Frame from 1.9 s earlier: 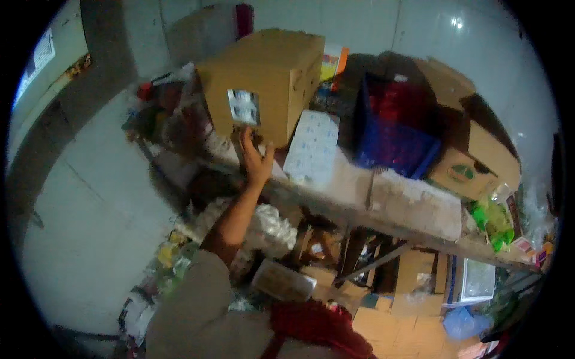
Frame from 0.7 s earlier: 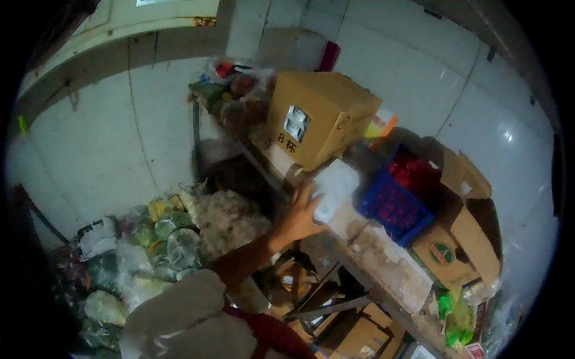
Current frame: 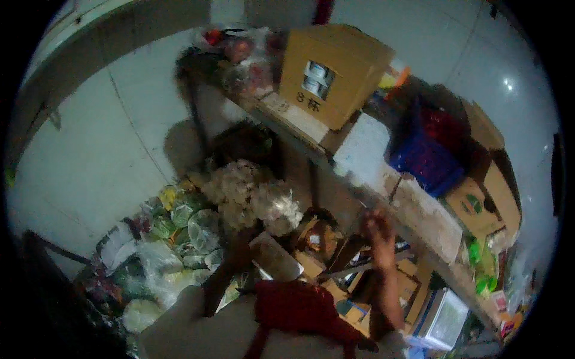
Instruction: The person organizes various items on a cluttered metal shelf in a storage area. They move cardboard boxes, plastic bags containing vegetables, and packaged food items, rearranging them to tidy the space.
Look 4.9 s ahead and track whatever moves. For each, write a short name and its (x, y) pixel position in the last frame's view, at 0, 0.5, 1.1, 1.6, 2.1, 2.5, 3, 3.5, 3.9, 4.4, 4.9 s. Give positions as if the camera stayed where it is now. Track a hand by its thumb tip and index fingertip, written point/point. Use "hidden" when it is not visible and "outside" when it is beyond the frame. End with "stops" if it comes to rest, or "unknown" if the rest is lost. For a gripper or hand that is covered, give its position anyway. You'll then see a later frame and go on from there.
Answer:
brown yogurt carton with window: (334, 74) (334, 74) (348, 78) (355, 78) (350, 75) (342, 71) (346, 83) (352, 78) (341, 80) (332, 77) (333, 75)
white multipack of yogurt cups: (362, 148) (361, 149) (353, 170) (382, 205) (428, 192) (436, 167) (435, 180) (467, 169) (484, 133) (428, 78) (415, 76)
left hand: (260, 248)/(257, 233) (298, 164)/(298, 144) (365, 60)/(364, 53) (371, 42)/(382, 25) (370, 47)/(369, 44) (380, 73)/(375, 62) (325, 84)/(327, 67) (382, 111)/(387, 84) (381, 133)/(382, 127) (393, 129)/(396, 124) (392, 129)/(390, 125)
right hand: (371, 224)/(373, 214) (367, 150)/(367, 147) (363, 171)/(367, 155) (382, 212)/(386, 191) (429, 209)/(433, 193) (438, 187)/(442, 172) (439, 202)/(441, 185) (479, 192)/(476, 181) (500, 156)/(492, 144) (450, 73)/(437, 68) (432, 67)/(424, 61)

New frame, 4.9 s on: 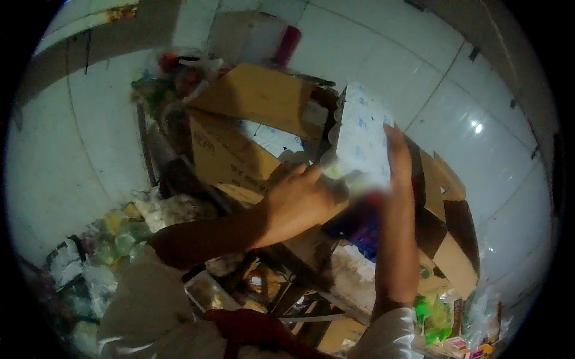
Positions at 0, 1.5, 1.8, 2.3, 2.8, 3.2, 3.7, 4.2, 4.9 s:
brown yogurt carton with window: (261, 135) (285, 151) (279, 147) (279, 144) (280, 146) (276, 146) (275, 144) (281, 148) (279, 149)
white multipack of yogurt cups: (361, 139) (345, 140) (339, 144) (337, 146) (340, 150) (337, 153) (333, 144) (339, 142) (340, 143)
left hand: (320, 207)/(319, 202) (328, 168)/(342, 156) (324, 166)/(334, 155) (318, 168)/(327, 159) (308, 189)/(330, 157) (296, 185)/(323, 159) (300, 180)/(323, 163) (310, 158)/(318, 137) (307, 152)/(313, 130)
right hand: (386, 126)/(379, 116) (342, 141)/(358, 140) (342, 138)/(360, 134) (328, 124)/(348, 111) (321, 137)/(323, 117) (320, 140)/(324, 124) (319, 114)/(327, 104) (340, 167)/(343, 141) (350, 182)/(343, 152)

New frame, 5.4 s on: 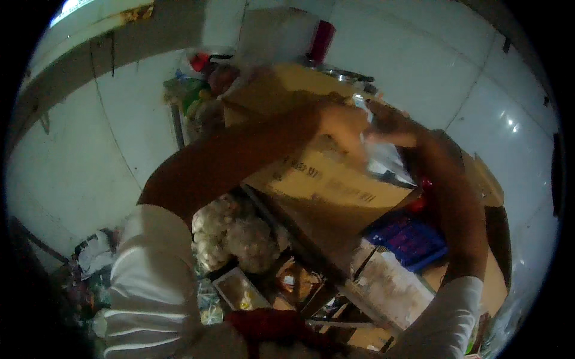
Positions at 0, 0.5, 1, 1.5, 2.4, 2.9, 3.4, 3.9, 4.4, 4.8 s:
brown yogurt carton with window: (316, 144) (315, 151) (325, 152) (321, 151) (313, 147) (295, 135) (303, 116) (301, 126) (289, 104) (312, 103)
white multipack of yogurt cups: (385, 153) (384, 153) (379, 156) (375, 148) (381, 137) (333, 92) hidden hidden hidden hidden
left hand: (356, 160)/(358, 140) (357, 146)/(362, 133) (360, 145)/(361, 130) (353, 146)/(368, 128) (231, 106)/(247, 107) (274, 183)/(225, 135) (351, 145)/(308, 106) (277, 167)/(257, 150) (277, 169)/(262, 152) (285, 186)/(280, 164)
right hand: (369, 140)/(372, 104) (374, 140)/(372, 107) (366, 150)/(372, 118) (371, 122)/(366, 107) (378, 187)/(414, 182) (362, 161)/(380, 149) (367, 150)/(356, 137) (315, 163)/(342, 144) (297, 144)/(320, 121) (350, 284)/(379, 258)

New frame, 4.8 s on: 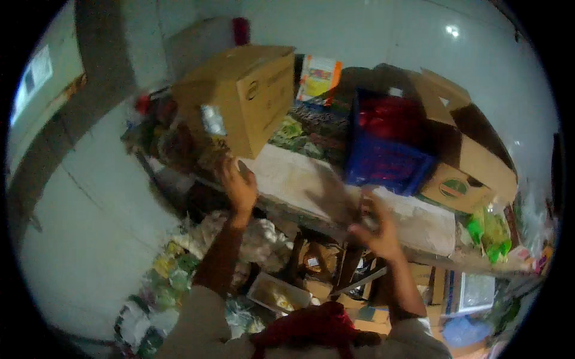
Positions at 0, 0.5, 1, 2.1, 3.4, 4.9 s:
blue plastic crate with red bag: (390, 144) (393, 141) (335, 135) (344, 133) stops
open cardboard box of apples: (467, 153) (467, 153) (467, 153) (467, 163) (461, 178) (428, 176)
left hand: (256, 171)/(242, 153) (365, 143)/(349, 117) (293, 141)/(279, 118) (417, 195)/(418, 177) (431, 254)/(435, 247) (428, 202)/(416, 197)
right hand: (352, 229)/(368, 193) (392, 194)/(422, 175) (338, 188)/(369, 158) (476, 184)/(492, 168) (462, 260)/(465, 259) (433, 252)/(459, 230)

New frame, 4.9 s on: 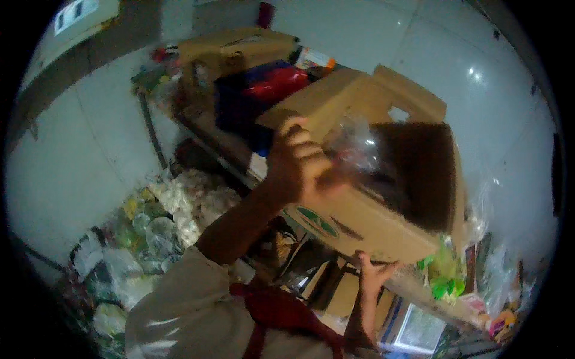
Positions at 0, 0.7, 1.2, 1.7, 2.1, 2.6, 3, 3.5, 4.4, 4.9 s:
blue plastic crate with red bag: (256, 101) (256, 101) (256, 101) (256, 101) (256, 101) (256, 101) (256, 101) (256, 101) (256, 101) (269, 94)
open cardboard box of apples: (373, 175) (331, 136) (332, 134) (339, 137) (309, 132) (351, 139) (351, 139) (351, 139) (369, 146) (361, 145)
green-ended packet of enoki mushrooms: (426, 262) (426, 262) (424, 230) (409, 227) (414, 227) (423, 246) (413, 235) (409, 240) hidden hidden
green-ended packet of enoki mushrooms: (445, 274) (445, 274) (445, 274) (445, 274) (445, 274) (445, 274) (431, 258) (436, 260) (389, 220) (389, 220)
left hand: (339, 176)/(325, 165) (261, 103)/(262, 93) (259, 99)/(260, 93) (280, 102)/(277, 92) (263, 87)/(262, 85) (386, 252)/(389, 236) (399, 244)/(412, 223) (414, 246)/(422, 228) (310, 174)/(286, 152) (290, 105)/(259, 97)
right hand: (359, 252)/(397, 242) (381, 233)/(410, 222) (404, 238)/(415, 231) (393, 244)/(402, 228) (406, 239)/(413, 228) (389, 274)/(409, 253) (428, 277)/(448, 262) (431, 272)/(449, 255) (388, 206)/(414, 185) (373, 214)/(395, 194)

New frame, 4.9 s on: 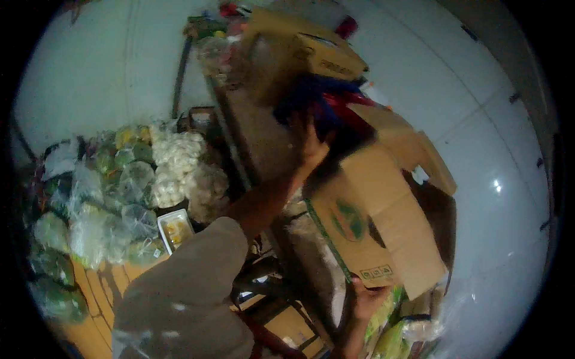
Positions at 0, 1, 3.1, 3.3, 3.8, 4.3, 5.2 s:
brown yogurt carton with window: (296, 56) (295, 59) hidden (455, 236) stops
blue plastic crate with red bag: (325, 112) (317, 146) stops
open cardboard box of apples: (382, 211) (374, 192) (397, 204) stops
green-ended packet of enoki mushrooms: hidden hidden (356, 285) (362, 296) (362, 294) (362, 294) hidden
green-ended packet of enoki mushrooms: (385, 319) (385, 319) (377, 320) (372, 320) (372, 320) (372, 320) hidden
green pouch of bamboo shoots: outside outside outside (398, 355) (401, 347) (390, 350) (359, 291)
green pouch of bamboo shoots with panda: outside outside outside (406, 355) (407, 350) (400, 357) (366, 319)
left hand: (333, 132)/(309, 107) (279, 78)/(264, 60) (361, 282)/(374, 253) (364, 285)/(384, 267) (389, 354)/(387, 341) (393, 344)/(405, 320) (370, 291)/(375, 258)
right hand: (356, 279)/(385, 270) (340, 270)/(367, 258) (356, 342)/(377, 331) (377, 357)/(404, 358) outside outside (375, 322)/(391, 316)

